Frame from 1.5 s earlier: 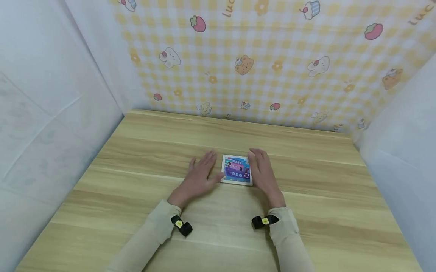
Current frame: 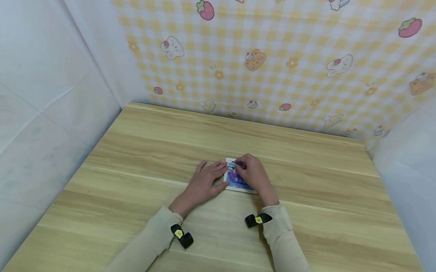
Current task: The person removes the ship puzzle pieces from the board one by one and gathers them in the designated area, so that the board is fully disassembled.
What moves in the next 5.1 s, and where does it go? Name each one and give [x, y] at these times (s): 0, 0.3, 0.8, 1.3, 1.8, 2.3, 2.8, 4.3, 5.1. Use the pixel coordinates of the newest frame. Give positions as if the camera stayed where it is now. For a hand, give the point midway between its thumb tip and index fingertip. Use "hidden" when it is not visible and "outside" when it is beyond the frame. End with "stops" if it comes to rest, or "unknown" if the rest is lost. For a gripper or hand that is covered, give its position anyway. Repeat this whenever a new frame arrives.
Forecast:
teal striped corner puzzle piece: [231, 165] [231, 165] [232, 164] [231, 165] [231, 165] [232, 165] [232, 164] [256, 159] [278, 175]
right hand: [232, 165] [231, 165] [232, 162] [233, 161] [232, 162] [231, 162] [231, 162] [257, 157] [279, 173]

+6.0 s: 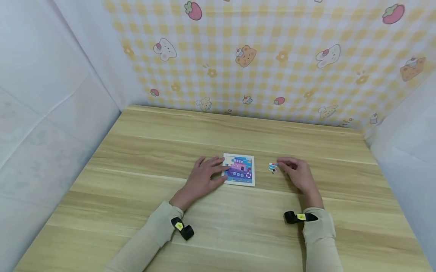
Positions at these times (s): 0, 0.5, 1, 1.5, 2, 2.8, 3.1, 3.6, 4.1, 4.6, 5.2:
right hand: [277, 163] [268, 158] [234, 158] [228, 164] [229, 163] [234, 159] [234, 160] [235, 160] [235, 160] [236, 159] [240, 154]

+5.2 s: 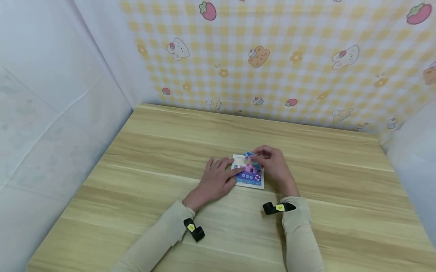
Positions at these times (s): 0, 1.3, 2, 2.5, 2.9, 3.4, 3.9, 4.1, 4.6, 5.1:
blue puzzle piece with ship cabin windows: [250, 156] [301, 174] stops
right hand: [250, 155] [304, 171] [306, 170] [308, 164] [288, 159] [255, 165] [252, 167] [252, 166] [253, 166] [256, 161]

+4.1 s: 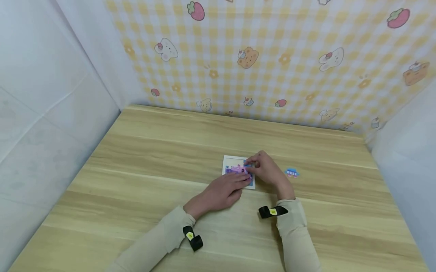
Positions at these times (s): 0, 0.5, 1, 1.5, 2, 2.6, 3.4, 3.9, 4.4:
light blue sky corner puzzle piece: [248, 164] [249, 164] [249, 164] [269, 154] [310, 173] stops
right hand: [244, 167] [244, 167] [247, 162] [270, 153] [312, 168] [312, 172] [317, 172] [300, 161] [249, 155]

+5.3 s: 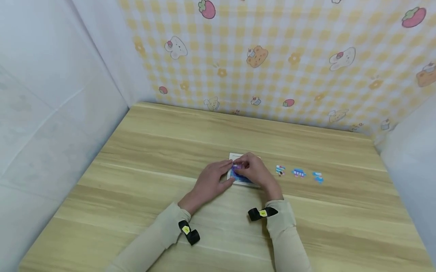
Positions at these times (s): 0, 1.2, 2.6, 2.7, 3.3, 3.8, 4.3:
purple ship bow puzzle piece: [235, 167] [237, 166] [237, 164] [241, 162] [273, 179] [278, 184] [279, 184]
right hand: [232, 167] [234, 166] [236, 162] [240, 160] [273, 177] [278, 182] [279, 184]

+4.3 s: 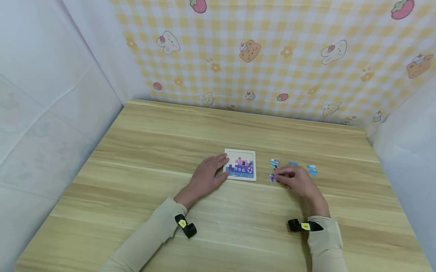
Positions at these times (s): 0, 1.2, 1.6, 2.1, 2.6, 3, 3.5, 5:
pink ship center puzzle piece: [240, 163] [240, 163] [240, 163] [239, 163] [241, 161] [241, 161] [241, 161] [296, 181]
left hand: [227, 166] [229, 168] [238, 184] stops
right hand: [274, 177] [262, 169] [240, 159] [237, 163] [238, 161] [238, 160] [239, 159] [296, 178]

